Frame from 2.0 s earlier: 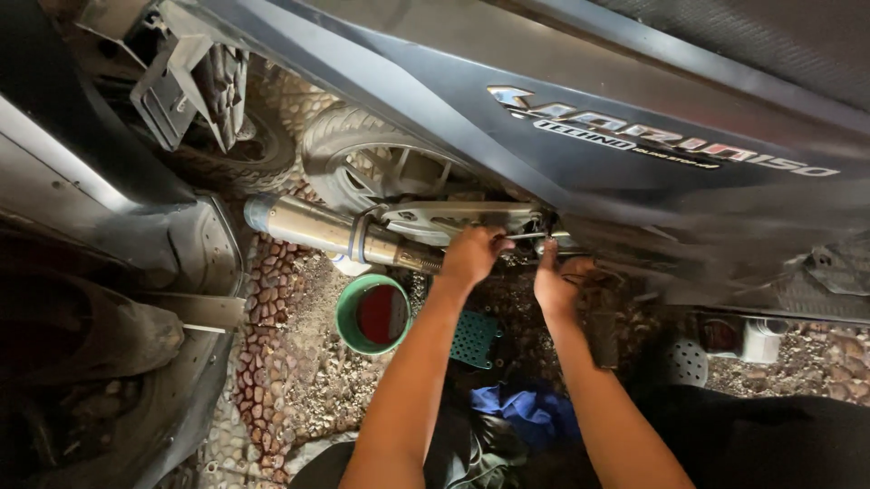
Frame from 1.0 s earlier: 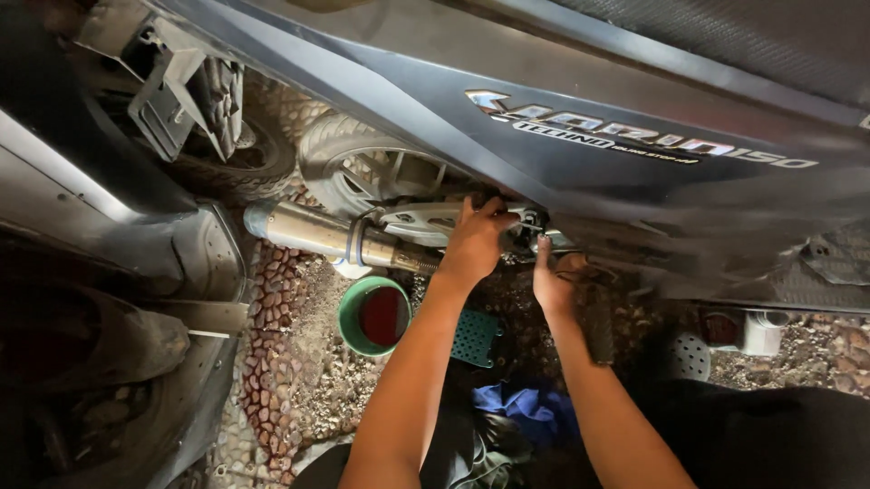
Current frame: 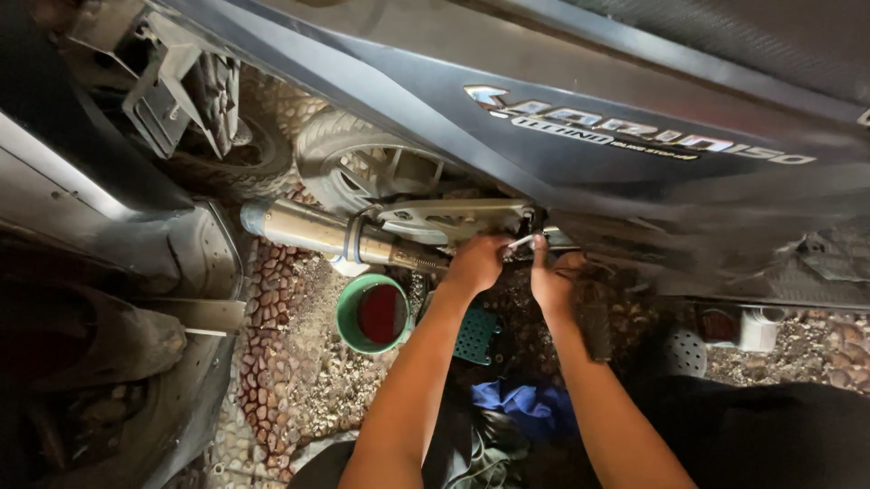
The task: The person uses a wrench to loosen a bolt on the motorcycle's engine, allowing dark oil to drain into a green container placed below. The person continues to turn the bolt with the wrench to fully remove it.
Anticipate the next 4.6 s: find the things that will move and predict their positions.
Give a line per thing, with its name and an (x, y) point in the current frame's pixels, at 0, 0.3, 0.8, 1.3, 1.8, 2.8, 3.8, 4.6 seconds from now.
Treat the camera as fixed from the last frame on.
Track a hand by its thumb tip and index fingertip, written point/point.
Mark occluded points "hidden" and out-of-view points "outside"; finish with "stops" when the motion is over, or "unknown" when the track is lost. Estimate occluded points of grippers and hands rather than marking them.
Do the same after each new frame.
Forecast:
silver metal wrench: (521, 242) (522, 241) (525, 239) (522, 233) (535, 228) (525, 242) (524, 220) (525, 222)
left hand: (507, 251)/(515, 245) (511, 248)/(518, 240) (516, 247)/(523, 236) (513, 239)/(516, 232) (517, 233)/(523, 215) (515, 250)/(527, 239) (498, 227)/(507, 210) (497, 229)/(519, 212)
right hand: (538, 236)/(567, 239) (540, 240)/(556, 270) (544, 235)/(569, 238) (546, 235)/(566, 237) (544, 236)/(562, 235) (538, 237)/(569, 240) (546, 235)/(592, 243) (536, 231)/(561, 231)

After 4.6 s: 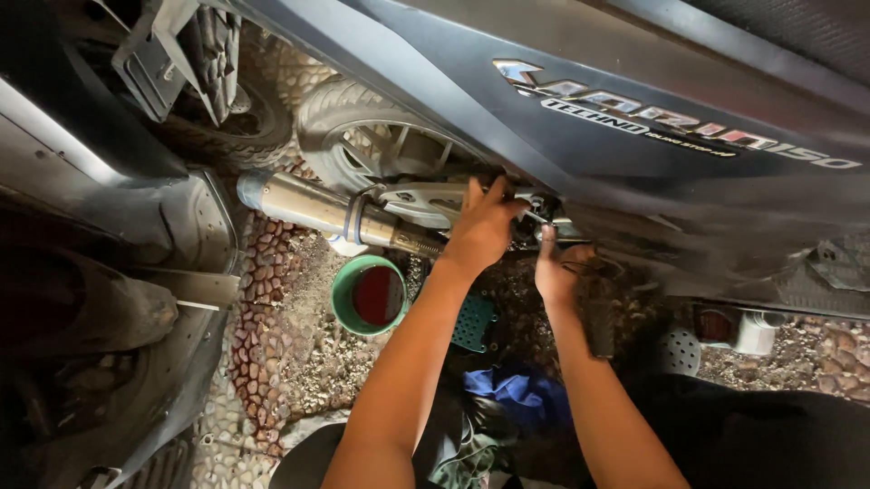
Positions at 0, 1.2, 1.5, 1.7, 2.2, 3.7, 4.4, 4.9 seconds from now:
left hand: (505, 222)/(528, 206) (496, 224)/(505, 209) (512, 209)/(522, 189) (513, 214)/(530, 198) (503, 217)/(527, 198) (516, 246)/(528, 225) (518, 217)/(534, 197) (504, 230)/(526, 213)
right hand: (543, 225)/(568, 227) (552, 225)/(586, 233) (550, 225)/(587, 234) (551, 224)/(562, 239) (549, 225)/(571, 230) stops

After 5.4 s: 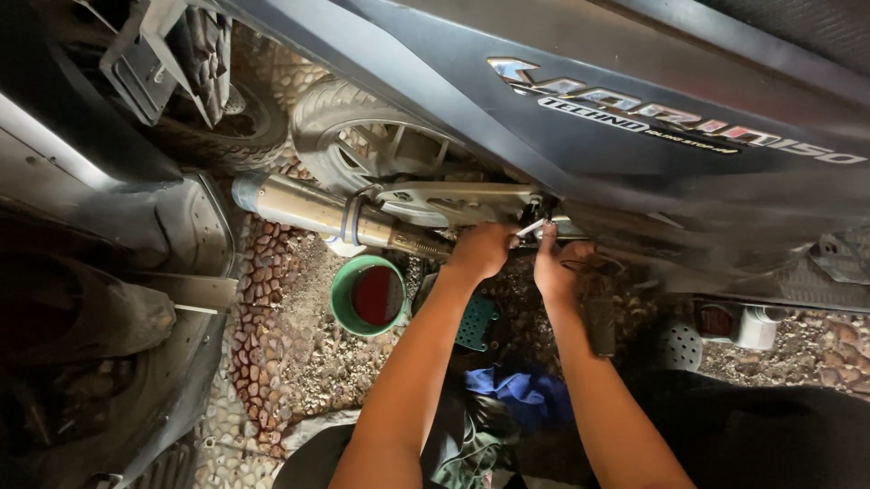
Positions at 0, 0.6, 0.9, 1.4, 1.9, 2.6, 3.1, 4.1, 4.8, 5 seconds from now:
silver metal wrench: (527, 230) (533, 205) (536, 212) (528, 218) (527, 221) (536, 208) (525, 209) (516, 228) (522, 213) (533, 210)
left hand: (515, 240)/(520, 235) (509, 212)/(519, 189) (515, 216)/(533, 198) (507, 223)/(520, 213) (500, 236)/(510, 222) (506, 214)/(527, 198) (490, 219)/(514, 200) (489, 237)/(505, 228) (490, 221)/(503, 202) (509, 211)/(519, 188)

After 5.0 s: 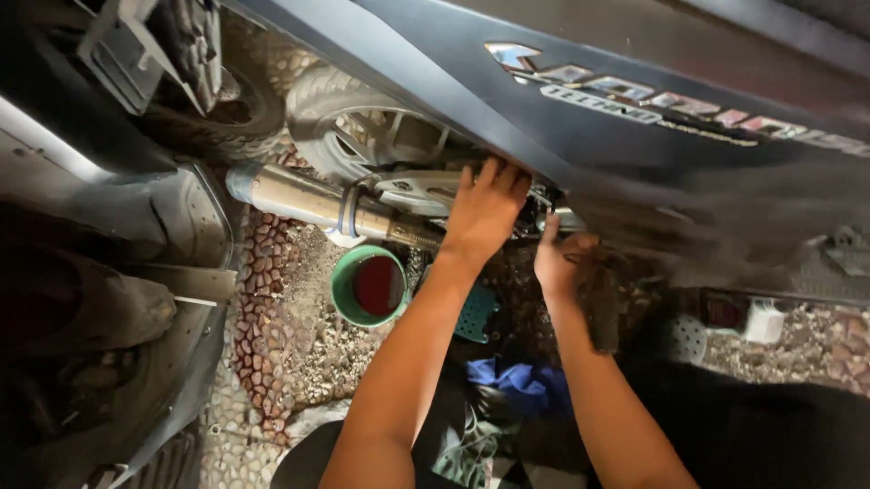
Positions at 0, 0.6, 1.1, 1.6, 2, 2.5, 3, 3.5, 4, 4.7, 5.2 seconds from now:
silver metal wrench: (537, 200) (532, 207) (532, 215) (535, 201) (536, 203) (528, 211) (524, 206) (537, 201) (536, 203) (526, 219) (530, 219)
left hand: (512, 201)/(523, 177) (511, 210)/(521, 198) (508, 224)/(521, 211) (512, 203)/(519, 180) (519, 207)/(534, 196) (498, 223)/(526, 206) (493, 219)/(506, 196) (511, 204)/(527, 183) (501, 210)/(528, 193) (503, 230)/(516, 225) (510, 230)/(518, 225)
right hand: (550, 214)/(575, 234) (543, 214)/(566, 237) (549, 214)/(574, 220) (547, 216)/(572, 223) (545, 213)/(578, 215) (551, 212)/(575, 217) (551, 215)/(581, 226) (551, 212)/(578, 215) (549, 213)/(566, 216) (549, 214)/(587, 217) (551, 216)/(584, 222)

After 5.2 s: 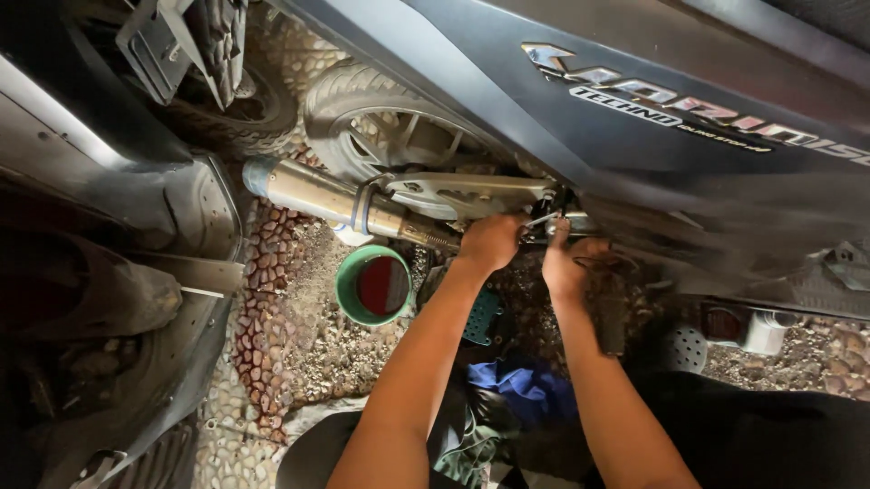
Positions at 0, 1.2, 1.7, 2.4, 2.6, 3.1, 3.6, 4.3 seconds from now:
silver metal wrench: (540, 220) (536, 209) (543, 220) (540, 211) (549, 198) (551, 203) (535, 217) (545, 219)
left hand: (520, 231)/(527, 226) (511, 213)/(531, 199) (520, 235)/(538, 215) (511, 227)/(525, 219) (523, 202)/(536, 183) (528, 203)/(548, 189) (511, 225)/(520, 222) (526, 232)/(533, 223)
right hand: (560, 218)/(593, 225) (555, 218)/(584, 226) (557, 216)/(586, 226) (567, 215)/(613, 218) (563, 214)/(606, 218) (563, 215)/(591, 226) stops

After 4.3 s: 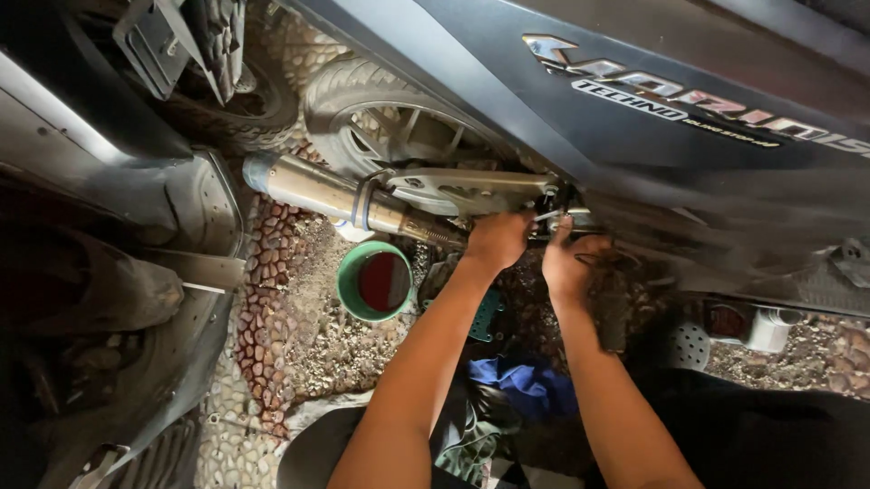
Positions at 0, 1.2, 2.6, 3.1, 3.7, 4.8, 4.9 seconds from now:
silver metal wrench: (545, 216) (547, 202) (543, 198) (542, 200) (536, 205) (540, 214) (533, 206)
left hand: (527, 229)/(533, 220) (526, 202)/(547, 183) (506, 197)/(523, 178) (518, 206)/(538, 189) (505, 209)/(527, 195) (510, 225)/(523, 217) (499, 215)/(516, 201)

